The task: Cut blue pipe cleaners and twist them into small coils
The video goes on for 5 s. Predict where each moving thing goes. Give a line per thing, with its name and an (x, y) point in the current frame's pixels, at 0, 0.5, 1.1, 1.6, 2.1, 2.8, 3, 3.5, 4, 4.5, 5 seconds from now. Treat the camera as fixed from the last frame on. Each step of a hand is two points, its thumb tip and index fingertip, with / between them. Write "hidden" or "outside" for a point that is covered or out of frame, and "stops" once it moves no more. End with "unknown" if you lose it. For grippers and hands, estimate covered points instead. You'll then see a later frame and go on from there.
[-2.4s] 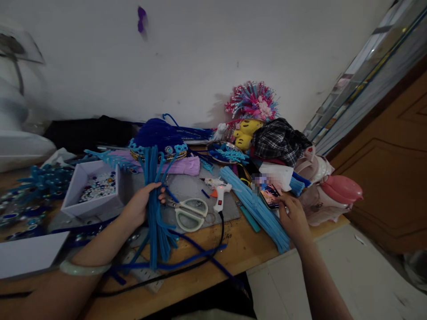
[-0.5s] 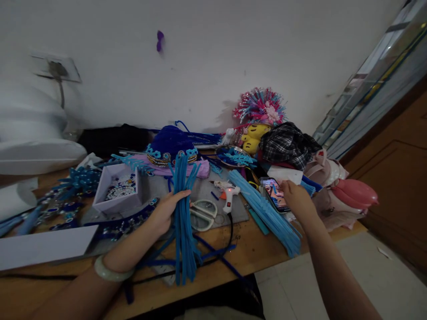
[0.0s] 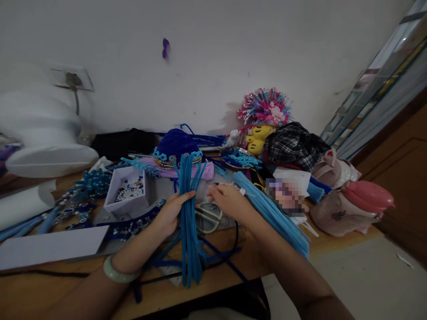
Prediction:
bunch of blue pipe cleaners: (189, 219) (190, 227) (190, 226) (190, 228) (189, 231) (187, 234) (186, 235) (185, 233) (164, 221) stops
small bunch of blue pipe cleaners: hidden hidden hidden hidden (222, 221) (214, 223) (213, 223) (213, 223) (202, 215) (197, 217) (198, 215)
left hand: (196, 193)/(194, 196) (204, 199)/(202, 202) (206, 200)/(202, 203) (205, 199)/(206, 202) (207, 202)/(204, 203) (205, 200)/(202, 204) (207, 201)/(204, 201) (202, 195)/(203, 202) (198, 194)/(200, 184) (213, 202)/(211, 207) (212, 202)/(213, 206)
right hand: (208, 187)/(208, 201) (206, 189)/(211, 198) (202, 193)/(206, 198) (205, 188)/(207, 199) (204, 191)/(207, 197) (204, 192)/(206, 195) (206, 193)/(208, 196) (210, 191)/(211, 196) (213, 186)/(206, 194) (212, 180)/(217, 192) (220, 176)/(224, 190)

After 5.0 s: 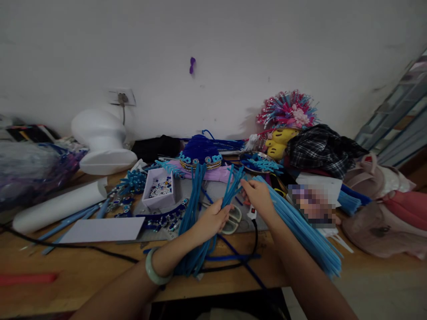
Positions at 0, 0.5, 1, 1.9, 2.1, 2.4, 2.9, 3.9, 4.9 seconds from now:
small bunch of blue pipe cleaners: (219, 215) (221, 218) (220, 217) (220, 219) (217, 221) (214, 222) (213, 223) (216, 225) (215, 227)
left hand: (233, 204)/(233, 208) (236, 209)/(235, 213) (234, 205)/(234, 210) (233, 207)/(235, 213) (231, 201)/(230, 202) (228, 196)/(224, 204) (232, 200)/(226, 205) (233, 201)/(231, 209) (232, 199)/(232, 206)
right hand: (240, 180)/(244, 193) (243, 179)/(245, 183) (247, 175)/(245, 176) (245, 177)/(245, 178) (239, 181)/(239, 180) (237, 183)/(239, 176) (235, 184)/(238, 182) (242, 178)/(244, 181) (234, 184)/(237, 187)

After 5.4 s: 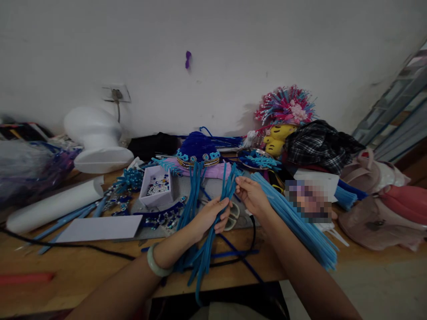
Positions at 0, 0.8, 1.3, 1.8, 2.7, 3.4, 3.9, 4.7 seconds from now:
small bunch of blue pipe cleaners: (213, 224) (209, 223) (209, 223) (203, 207) (211, 209) (211, 203) (211, 197) (215, 202)
few long blue pipe cleaners: hidden hidden hidden (210, 225) (211, 227) (212, 212) (271, 179) (294, 218)
left hand: (230, 198)/(232, 205) (224, 192)/(225, 198) (227, 193)/(228, 200) (211, 186)/(210, 173) (230, 204)/(226, 205) (218, 189)/(214, 190) (215, 189)/(210, 186) (224, 197)/(224, 194)
right hand: (235, 179)/(238, 180) (228, 183)/(231, 188) (226, 187)/(229, 193) (240, 176)/(243, 183) (244, 172)/(244, 176) (218, 198)/(217, 206) (259, 156)/(252, 161) (213, 175)/(216, 184)

